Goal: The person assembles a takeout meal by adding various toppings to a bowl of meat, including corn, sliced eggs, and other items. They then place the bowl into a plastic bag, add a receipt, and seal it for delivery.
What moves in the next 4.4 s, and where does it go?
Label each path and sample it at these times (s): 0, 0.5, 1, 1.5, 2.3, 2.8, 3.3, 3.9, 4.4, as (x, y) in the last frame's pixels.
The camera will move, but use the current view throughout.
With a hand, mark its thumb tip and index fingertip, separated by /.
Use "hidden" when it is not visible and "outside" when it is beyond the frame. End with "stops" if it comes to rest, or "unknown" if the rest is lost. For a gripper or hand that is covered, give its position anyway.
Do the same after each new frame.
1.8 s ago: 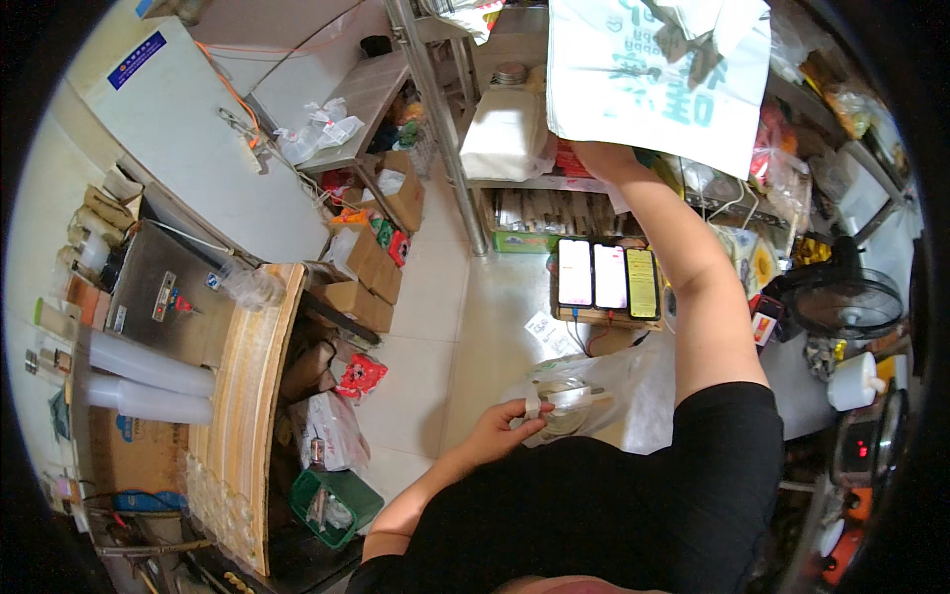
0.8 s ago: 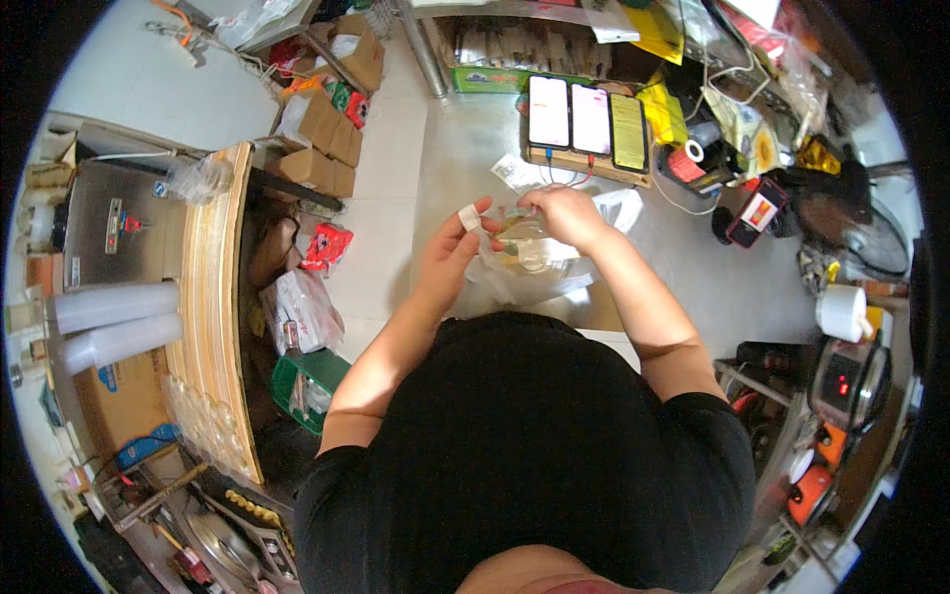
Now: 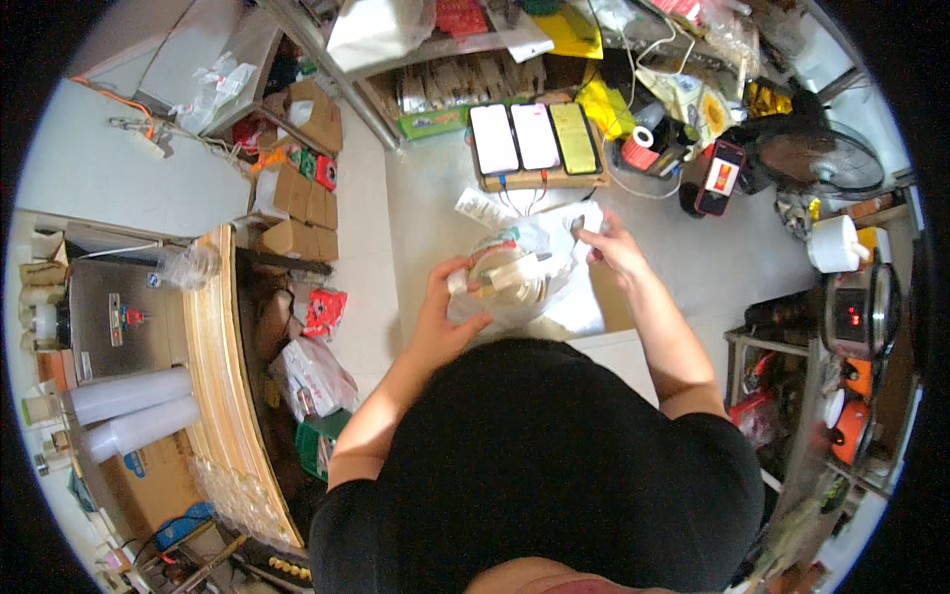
white plastic bag with takeout bowl: (522, 270) (523, 316) (508, 310) (512, 308) (501, 299) (503, 290) (502, 303) stops
paper receipt: (482, 209) (482, 209) (482, 209) (482, 209) (482, 209) (482, 209) (482, 209) (460, 256) (439, 298)
left hand: (487, 316)/(468, 267) (514, 303)/(519, 293) (485, 280)/(494, 280) (470, 308)/(482, 301) (424, 307)/(423, 326) (491, 322)/(482, 320) (457, 339)/(443, 352) (472, 293)/(495, 285) (428, 255)/(423, 238)
right hand: (581, 229)/(597, 203) (505, 293)/(493, 277) (506, 315)/(513, 304) (503, 259)/(501, 258) (552, 239)/(548, 232) (506, 314)/(475, 277) (541, 256)/(533, 257) (535, 288)/(513, 270) (671, 139)/(661, 122)

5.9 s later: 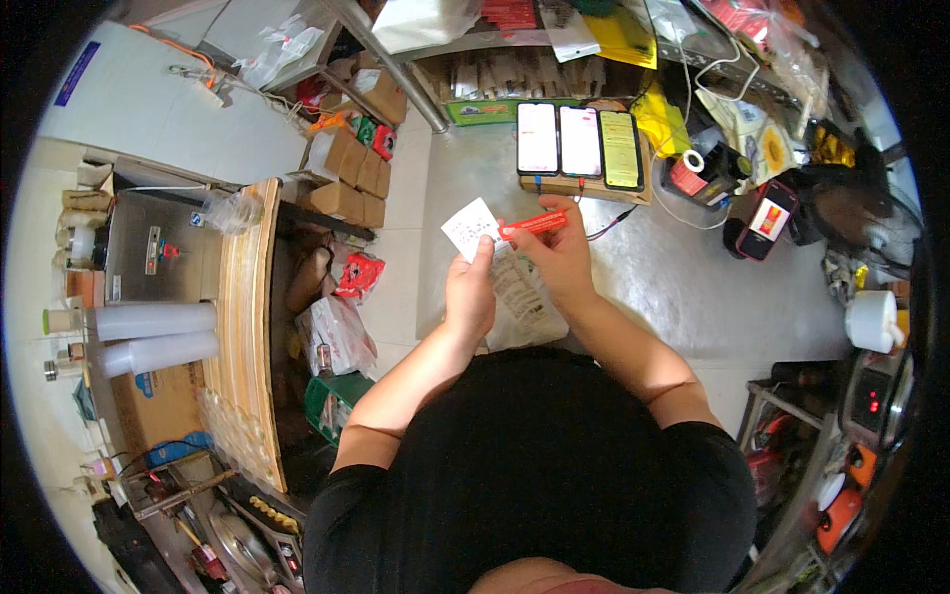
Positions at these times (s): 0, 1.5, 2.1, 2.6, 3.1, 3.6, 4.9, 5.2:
white plastic bag with takeout bowl: (522, 309) (505, 300) (499, 299) (493, 313) (491, 303) (497, 290) (332, 31) outside
paper receipt: (490, 252) (515, 334) (508, 330) (505, 328) (542, 298) (584, 284) hidden (389, 10)
red sealing sticker: (533, 224) (512, 303) (507, 304) (503, 297) (513, 299) hidden hidden hidden
left hand: (484, 235)/(498, 222) (499, 322)/(499, 320) (503, 310)/(498, 295) (493, 299)/(488, 294) (404, 317)/(409, 319) (324, 304)/(329, 305) (300, 121)/(304, 124) (291, 87)/(295, 88)
right hand: (514, 232)/(538, 202) (511, 312)/(507, 301) (504, 307)/(505, 297) (505, 294)/(514, 291) (513, 294)/(523, 293) (555, 260)/(547, 277) (364, 20)/(365, 30) outside

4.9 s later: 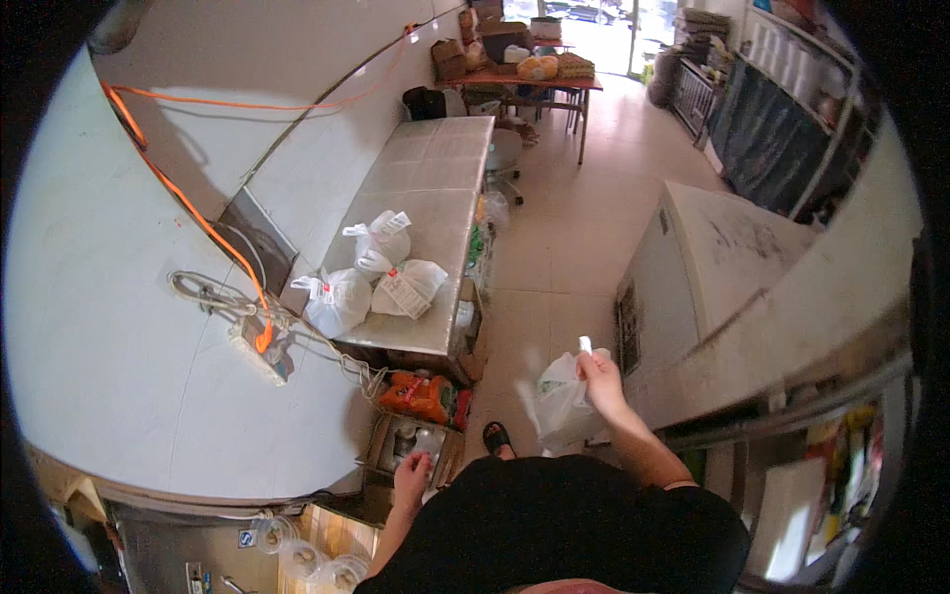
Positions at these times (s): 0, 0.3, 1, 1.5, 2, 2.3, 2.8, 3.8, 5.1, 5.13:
white plastic bag with takeout bowl: (568, 401) (534, 284) (430, 226) (426, 217) stops
left hand: (424, 455)/(427, 454) (403, 381)/(405, 379) (411, 418)/(413, 419) (442, 423)/(443, 427) (489, 544)/(497, 543) outside outside (657, 591)/outside outside/(608, 590) outside/(607, 591)
right hand: (580, 351)/(578, 371) (556, 256)/(559, 275) (438, 204)/(437, 208) (454, 232)/(460, 224) (419, 356)/(424, 365) (394, 508)/(402, 513) outside outside (737, 570)/(738, 562) (737, 572)/(737, 564)

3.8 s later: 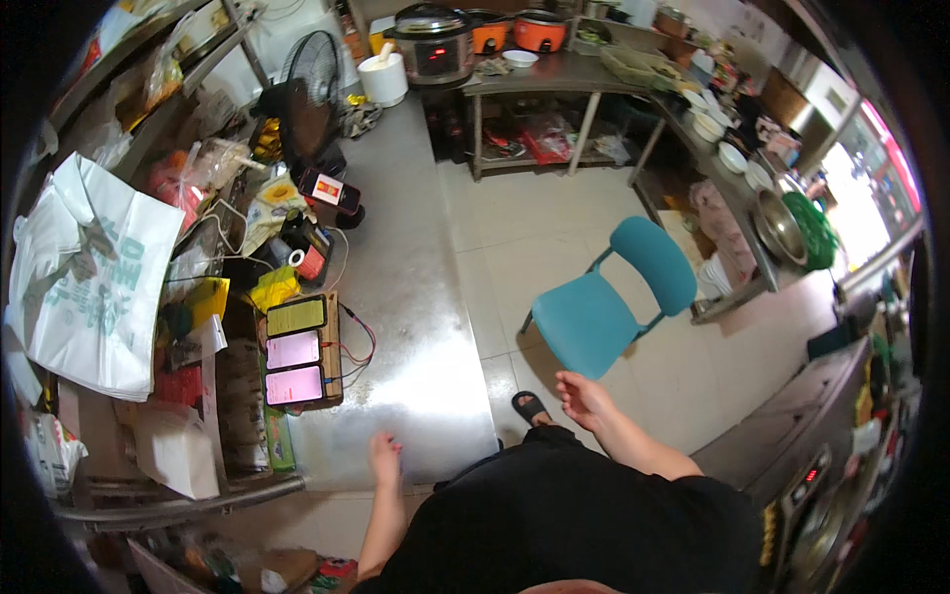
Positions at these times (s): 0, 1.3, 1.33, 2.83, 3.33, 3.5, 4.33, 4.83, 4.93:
left hand: (377, 433)/(389, 440) (371, 475)/(380, 491) stops
right hand: (565, 371)/(559, 376) (316, 368)/(304, 374) (319, 366)/(308, 373) (338, 376)/(322, 387) (340, 336)/(323, 338) (338, 335)/(319, 336) (338, 339)/(320, 342) stops

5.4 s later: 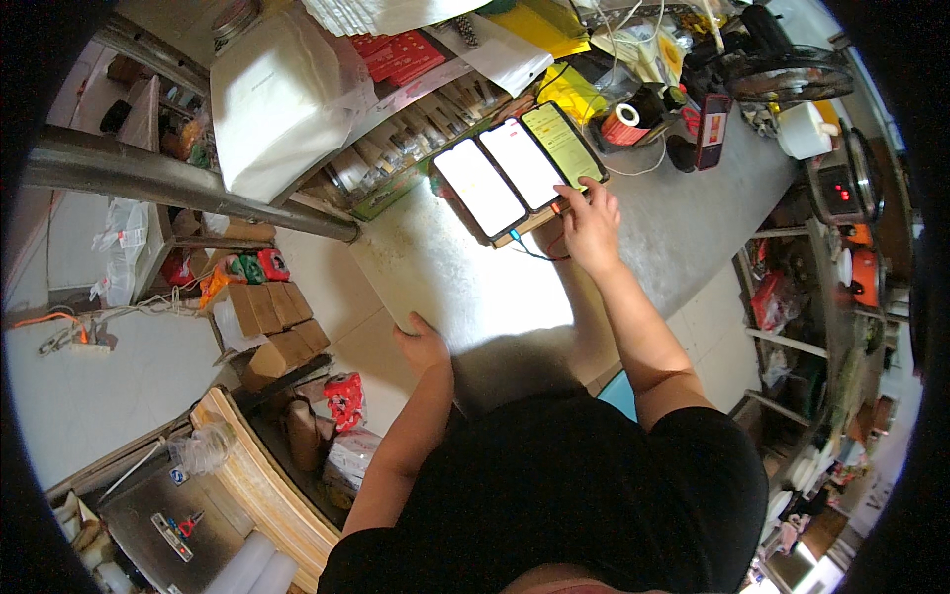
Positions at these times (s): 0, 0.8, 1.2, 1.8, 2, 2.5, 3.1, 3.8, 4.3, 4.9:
right hand: (574, 214)/(563, 191) (575, 212)/(561, 189) (574, 212)/(559, 189) (556, 184)/(541, 161) unknown

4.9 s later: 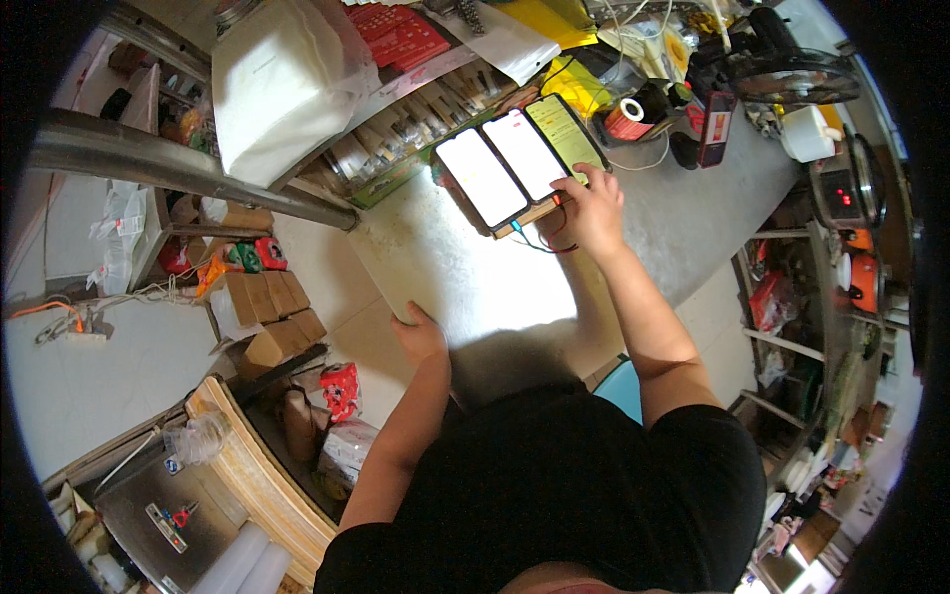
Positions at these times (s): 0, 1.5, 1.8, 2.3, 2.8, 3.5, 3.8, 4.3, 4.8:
right hand: (578, 201)/(560, 185) (569, 204)/(549, 191) (568, 208)/(547, 192) (612, 197)/(603, 172) (609, 199)/(608, 166) (605, 200)/(603, 167) (606, 200)/(602, 167) (603, 204)/(591, 181) (582, 207)/(569, 185)

